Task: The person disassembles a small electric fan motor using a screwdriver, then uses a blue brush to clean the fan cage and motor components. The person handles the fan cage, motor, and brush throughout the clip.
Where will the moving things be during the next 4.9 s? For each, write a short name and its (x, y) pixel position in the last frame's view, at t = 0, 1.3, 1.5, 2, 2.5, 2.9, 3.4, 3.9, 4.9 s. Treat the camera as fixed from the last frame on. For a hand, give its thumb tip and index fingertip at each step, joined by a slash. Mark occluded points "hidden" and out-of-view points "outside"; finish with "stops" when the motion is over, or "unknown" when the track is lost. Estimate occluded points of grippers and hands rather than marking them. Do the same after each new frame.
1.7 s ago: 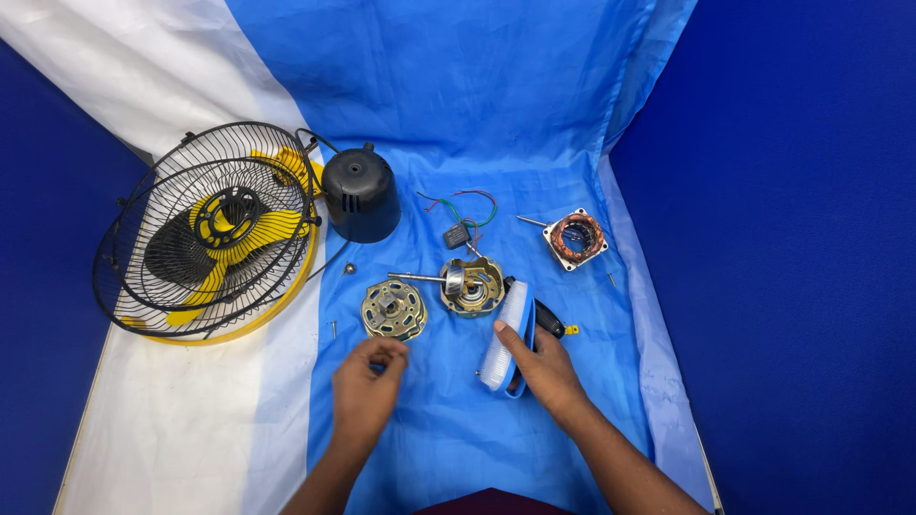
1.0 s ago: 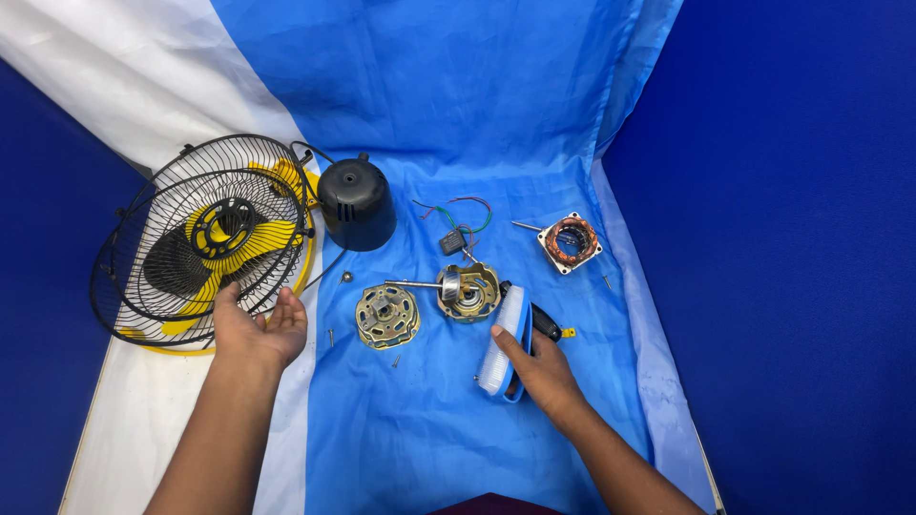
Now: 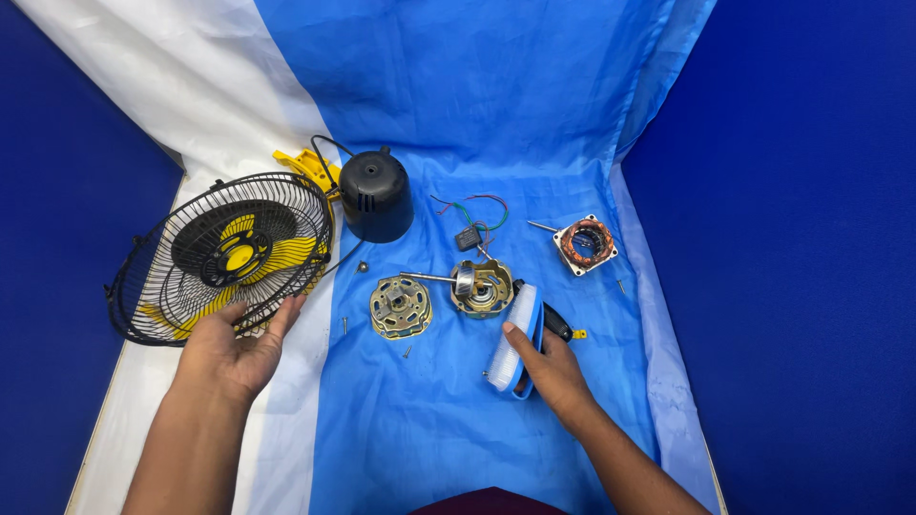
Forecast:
blue scrub brush with white bristles: (517, 340) (579, 293) (620, 221) (486, 189) (536, 189) (452, 242) (552, 215) (552, 174) (457, 229)
black wire fan cage with open ring hub: (229, 257) (377, 276) (402, 264) (499, 255) (499, 253) (474, 256) (469, 241) (478, 278) (485, 241)
left hand: (243, 306)/(274, 309) (268, 285)/(313, 283) (289, 279)/(330, 272) (366, 228)/(404, 199) (374, 214)/(405, 186) (351, 227)/(398, 217) (325, 229)/(365, 205) (374, 224)/(383, 209) (359, 201)/(407, 191)
right hand: (508, 325)/(506, 346) (606, 268)/(585, 268) (642, 201)/(626, 183) (465, 213)/(500, 151) (502, 204)/(539, 159) (439, 277)/(461, 215) (538, 216)/(558, 206) (528, 205)/(573, 172) (444, 241)/(464, 173)

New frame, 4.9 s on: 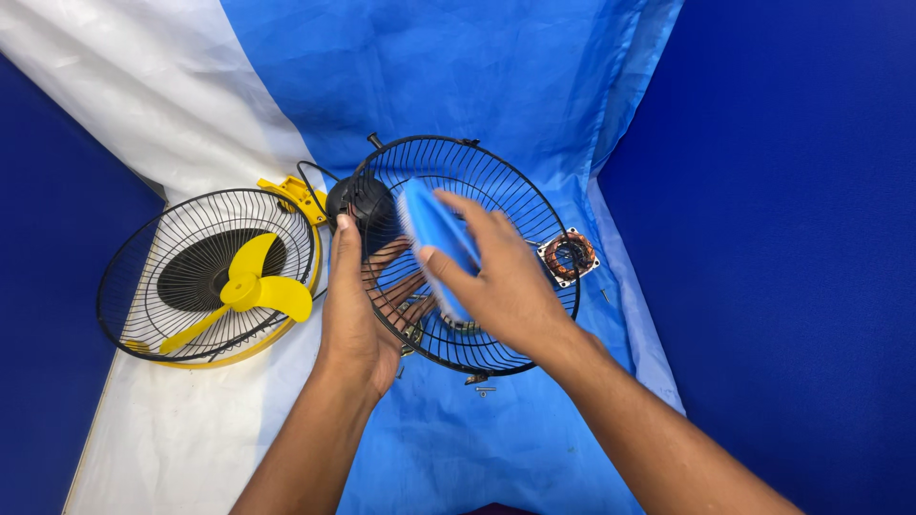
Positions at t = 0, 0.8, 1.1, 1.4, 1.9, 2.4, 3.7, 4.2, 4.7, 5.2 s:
blue scrub brush with white bristles: (437, 246) (422, 248) (505, 216) (457, 239) (483, 215) (444, 266) (480, 273) (459, 298) (426, 322) (433, 294)
black wire fan cage with open ring hub: (464, 256) (469, 261) (475, 258) (475, 257) (463, 253) (477, 300) (485, 328) (468, 341) (469, 332) (485, 342)
left hand: (340, 221)/(387, 211) (349, 207)/(393, 205) (354, 217)/(381, 206) (344, 219)/(391, 214) (329, 225)/(403, 240) (419, 283)/(424, 262) (378, 290)/(412, 269) (384, 295)/(410, 304) (397, 292)/(399, 295) (397, 288)/(408, 297)
right hand: (424, 258)/(442, 192) (426, 282)/(428, 225) (481, 225)/(507, 190) (448, 267)/(462, 214) (470, 238)/(492, 189) (434, 294)/(447, 249) (466, 286)/(489, 257) (453, 326)/(468, 279) (408, 349)/(426, 286) (413, 316)/(439, 262)

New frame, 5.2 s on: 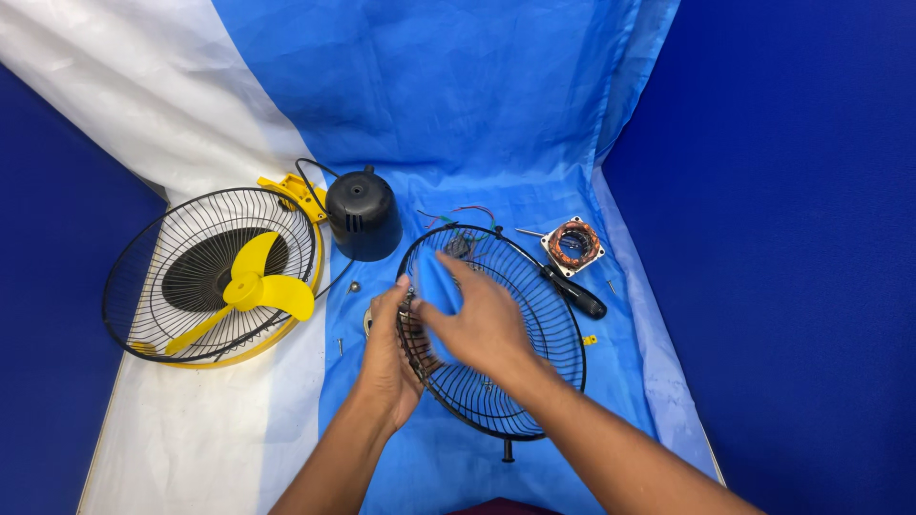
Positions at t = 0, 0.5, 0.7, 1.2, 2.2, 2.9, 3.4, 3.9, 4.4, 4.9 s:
blue scrub brush with white bristles: (437, 283) (506, 284) (494, 278) (481, 219) (427, 301) (443, 255) (421, 320) (437, 293) (481, 272) (455, 325)
black wire fan cage with open ring hub: (491, 330) (478, 317) (487, 320) (486, 304) (458, 303) (477, 304) (482, 319) (469, 324) (477, 345) (471, 322)
left hand: (400, 278)/(412, 287) (407, 293)/(419, 284) (427, 305)/(426, 265) (431, 280)/(423, 243) (372, 266)/(386, 249) (397, 262)/(413, 244) (385, 270)/(402, 262) (374, 261)/(420, 275) (389, 281)/(416, 273) (377, 285)/(401, 278)
right hand: (417, 305)/(442, 250) (492, 269)/(538, 244) (489, 249)/(529, 242) (508, 209)/(494, 232) (438, 280)/(464, 233) (451, 247)/(467, 217) (415, 309)/(415, 260) (439, 316)/(420, 272) (494, 283)/(492, 257) (463, 320)/(466, 279)

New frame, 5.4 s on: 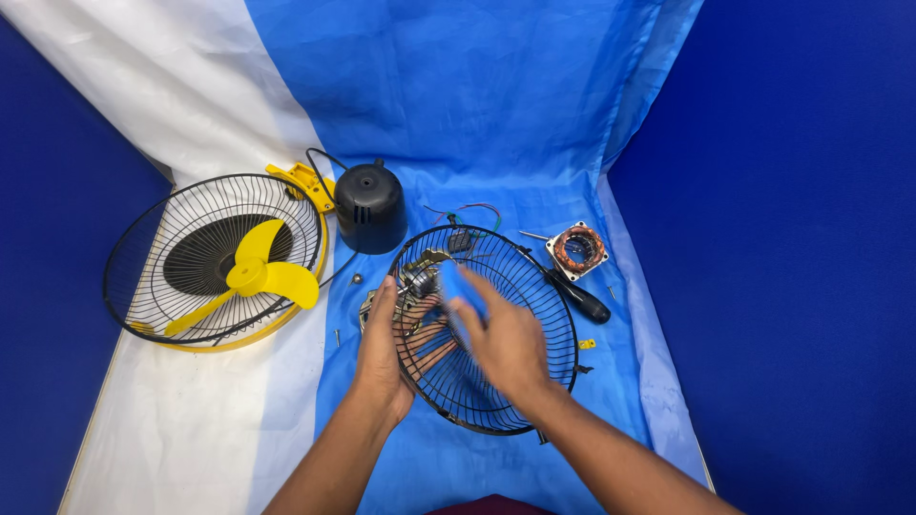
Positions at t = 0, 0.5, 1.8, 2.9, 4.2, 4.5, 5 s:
blue scrub brush with white bristles: (462, 303) (465, 302) (458, 320) (527, 296) (533, 285) (435, 349) (499, 291)
left hand: (388, 280)/(416, 276) (381, 288)/(407, 285) (390, 308)/(419, 303) (395, 310)/(414, 300) (396, 305)/(422, 311) (394, 303)/(430, 315) (398, 307)/(421, 315)
right hand: (456, 308)/(465, 273) (453, 323)/(467, 283) (448, 346)/(443, 292) (508, 305)/(531, 269) (512, 297)/(533, 258) (428, 369)/(430, 315) (482, 300)/(499, 261)

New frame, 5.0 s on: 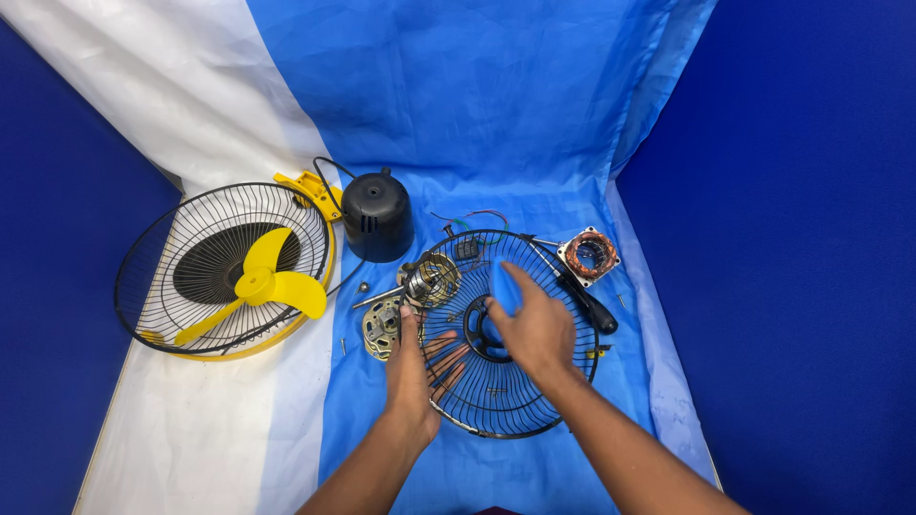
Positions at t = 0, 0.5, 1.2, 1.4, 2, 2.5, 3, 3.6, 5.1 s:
blue scrub brush with white bristles: (505, 292) (521, 280) (449, 337) (465, 293) (515, 282) (467, 322) (464, 318) (490, 273) (445, 292)
black wire fan cage with open ring hub: (498, 330) (498, 332) (496, 330) (508, 360) (495, 351) (471, 309) (521, 358) (504, 350) (493, 334)
left hand: (403, 310)/(427, 317) (393, 309)/(426, 314) (391, 300)/(429, 314) (402, 314)/(434, 330) (391, 310)/(421, 326) (368, 317)/(400, 315) (412, 318)/(446, 342) (409, 307)/(428, 324) (402, 335)/(415, 357)
right hand: (488, 301)/(505, 262) (500, 289)/(522, 251) (465, 367)/(423, 336) (486, 313)/(449, 291) (518, 298)/(511, 260) (458, 342)/(465, 304) (459, 344)/(450, 313) (491, 294)/(474, 259) (446, 310)/(421, 287)

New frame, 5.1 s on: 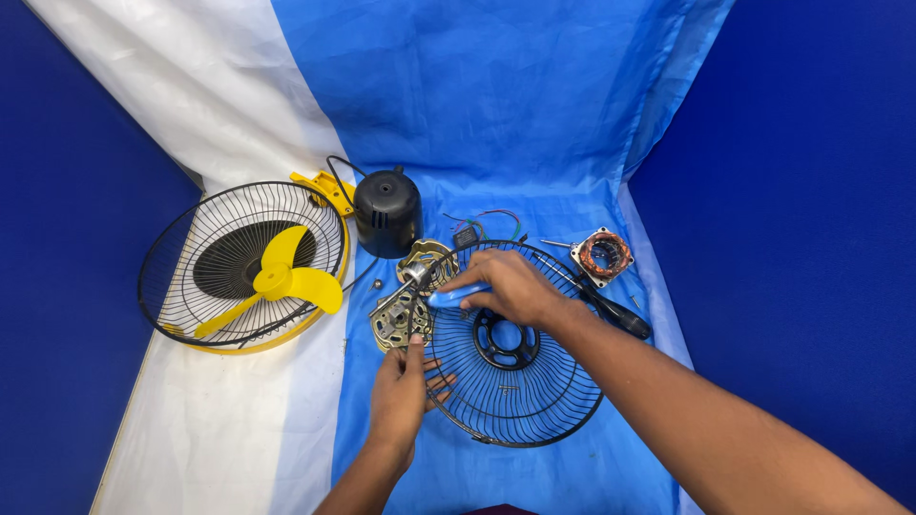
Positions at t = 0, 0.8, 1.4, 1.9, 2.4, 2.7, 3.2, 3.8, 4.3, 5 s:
blue scrub brush with white bristles: (461, 295) (477, 301) (467, 296) (523, 257) (496, 260) (518, 272) (454, 329) (502, 302) (498, 298) (532, 301)
black wire fan cage with open ring hub: (507, 339) (522, 336) (509, 340) (501, 333) (512, 342) (496, 332) (501, 328) (503, 345) (514, 361) (490, 318)
left hand: (416, 336)/(428, 359) (446, 290)/(443, 306) (429, 273)/(437, 264) (414, 268)/(433, 266) (431, 274)/(448, 271) (404, 282)/(415, 272) (396, 289)/(408, 281) (411, 282)/(432, 286) (428, 284)/(453, 287) (394, 274)/(420, 275)
right hand: (462, 313)/(438, 288) (469, 315)/(455, 294) (462, 315)/(447, 288) (515, 265)/(514, 241) (498, 282)/(488, 257) (519, 283)/(520, 257) (449, 325)/(455, 295) (492, 311)/(497, 283) (483, 321)/(484, 291) (499, 317)/(509, 284)

